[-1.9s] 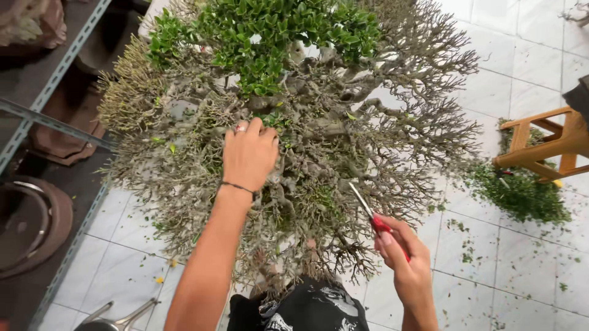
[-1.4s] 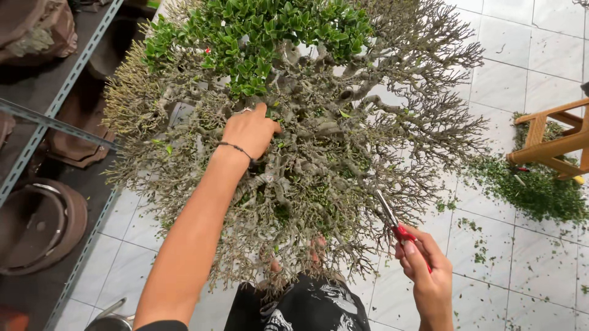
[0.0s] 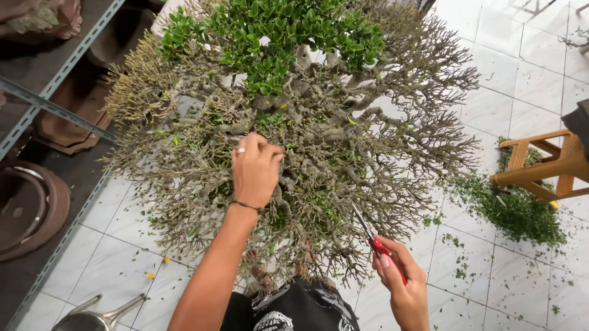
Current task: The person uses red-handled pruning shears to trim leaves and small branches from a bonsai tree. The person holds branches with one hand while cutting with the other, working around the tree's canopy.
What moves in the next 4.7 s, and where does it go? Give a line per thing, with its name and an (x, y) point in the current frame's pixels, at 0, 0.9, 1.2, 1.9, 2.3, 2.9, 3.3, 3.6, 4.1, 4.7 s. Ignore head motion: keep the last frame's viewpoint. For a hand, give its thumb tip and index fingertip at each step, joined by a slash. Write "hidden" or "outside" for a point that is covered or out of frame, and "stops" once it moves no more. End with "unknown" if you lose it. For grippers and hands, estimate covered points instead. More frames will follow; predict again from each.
red-handled pruning shears: (376, 244) (367, 235) (340, 173) (312, 133) (311, 128) (307, 123) (307, 122) (304, 121) (300, 119) (299, 116)
left hand: (284, 155)/(279, 152) (269, 134)/(264, 139) (270, 137)/(276, 125) (271, 130)/(271, 128) (269, 138)/(270, 132) stops
right hand: (383, 257)/(375, 242) (374, 246)/(365, 230) (339, 189)/(338, 161) (317, 143)/(310, 126) (317, 135)/(306, 121) (312, 131)/(303, 121) (311, 129)/(301, 116) (307, 126)/(300, 117) (300, 124)/(297, 114) (300, 120)/(297, 115)

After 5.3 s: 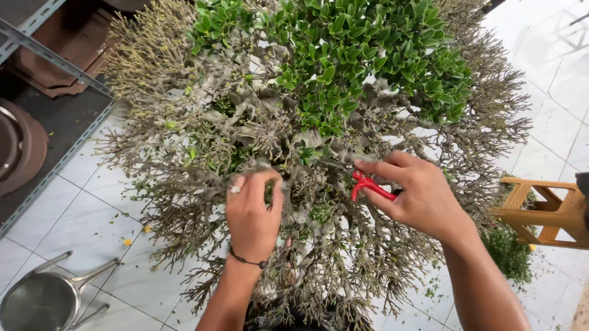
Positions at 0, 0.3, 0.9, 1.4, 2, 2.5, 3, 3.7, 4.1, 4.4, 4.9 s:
red-handled pruning shears: (360, 178) (349, 170) (346, 158) (342, 159) (344, 167) (340, 166) (339, 173) (336, 173) stops
left hand: (279, 181)/(277, 176) (294, 176)/(289, 162) (285, 172)/(284, 169) (283, 174)/(284, 166) (284, 174)/(282, 162) (284, 177)/(282, 161) (285, 176)/(284, 163) (284, 176)/(283, 160) (284, 176)/(284, 160) stops
right hand: (364, 193)/(357, 172) (353, 187)/(345, 165) (348, 168)/(349, 163) (340, 156)/(345, 167) (346, 155)/(346, 167) (338, 159)/(339, 172) (339, 184)/(340, 189) (333, 184)/(337, 187) (332, 191)/(335, 182) stops

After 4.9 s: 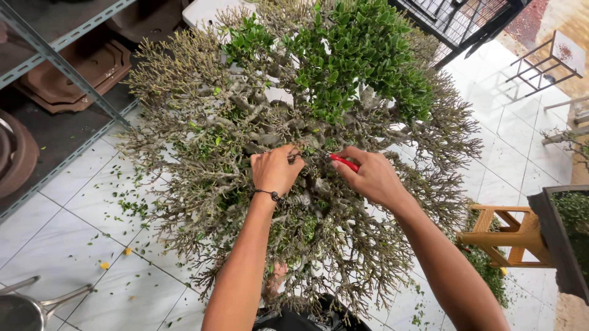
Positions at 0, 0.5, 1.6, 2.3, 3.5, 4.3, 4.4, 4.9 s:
red-handled pruning shears: (336, 158) (391, 190) (369, 158) (355, 146) (455, 300) (456, 311) stops
left hand: (299, 159)/(295, 154) (285, 146)/(282, 145) (307, 147)/(302, 146) (302, 149)/(303, 146) (337, 153)/(338, 154) (336, 149)/(333, 148) (330, 147)/(322, 142) (334, 161)/(325, 154)
right hand: (335, 167)/(335, 163) (392, 199)/(387, 197) (369, 169)/(366, 167) (357, 158)/(357, 161) (463, 311)/(447, 313) (464, 323)/(447, 321) stops

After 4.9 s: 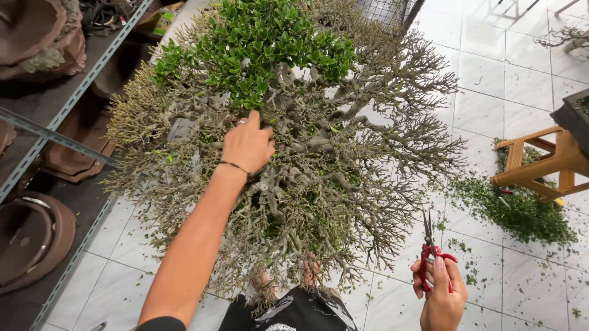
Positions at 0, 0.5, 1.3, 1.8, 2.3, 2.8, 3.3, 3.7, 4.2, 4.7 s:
red-handled pruning shears: (431, 251) (437, 259) (404, 246) (327, 207) (346, 219) (357, 231) (378, 234) (386, 235) (369, 242) (271, 296)
left hand: (273, 143)/(265, 140) (267, 142)/(266, 135) (282, 150)/(271, 153) (276, 161)/(265, 169) (275, 140)/(266, 130) (280, 134)/(285, 136) (280, 137)/(283, 121) (158, 193)/(160, 185) (143, 267)/(152, 264) (135, 296)/(138, 287)
right hand: (440, 260)/(427, 265) (445, 268)/(431, 272) (406, 258)/(401, 245) (330, 221)/(333, 201) (350, 230)/(347, 210) (361, 244)/(358, 225) (381, 248)/(377, 231) (390, 248)/(386, 231) (369, 257)/(389, 235) (258, 306)/(259, 287)

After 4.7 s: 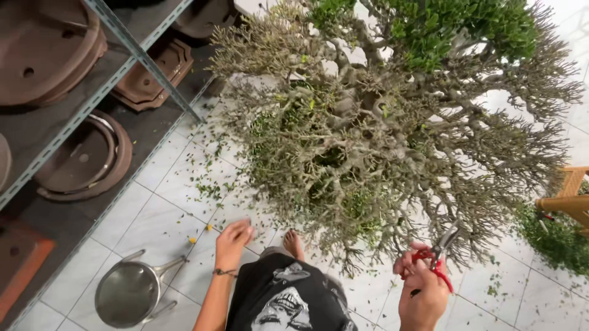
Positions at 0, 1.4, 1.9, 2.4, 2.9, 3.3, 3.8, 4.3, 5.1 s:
red-handled pruning shears: (435, 257) (299, 154) (285, 139) (252, 121) (285, 61) (293, 55) (297, 62) (296, 57) (296, 69)
left hand: (251, 229)/(249, 221) (246, 78)/(252, 82) (242, 58)/(247, 71) (250, 47)/(254, 54) (309, 37)/(313, 39) (318, 58)/(319, 52) (318, 61)/(318, 56) (319, 59)/(319, 55) (317, 64)/(318, 58)
right hand: (419, 263)/(416, 246) (290, 149)/(298, 144) (276, 134)/(285, 135) (240, 116)/(263, 118) (276, 54)/(293, 62) (290, 52)/(296, 54) (293, 60)/(295, 60) (292, 54)/(291, 54) (289, 71)/(307, 67)

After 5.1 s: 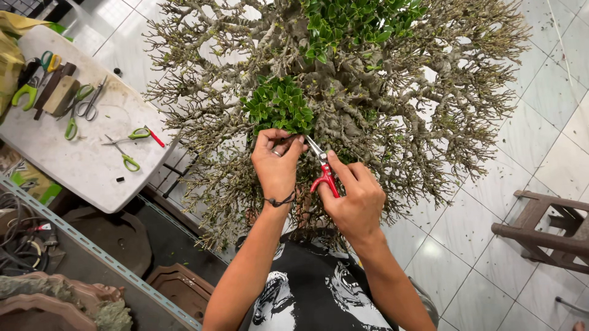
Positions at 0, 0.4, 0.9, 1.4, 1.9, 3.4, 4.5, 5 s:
right hand: (325, 178)/(328, 156) (328, 180)/(332, 156) (327, 180)/(331, 155) (331, 179)/(333, 163) (329, 183)/(332, 166) (332, 164)/(321, 167) (320, 173)/(315, 178) (320, 172)/(320, 171)

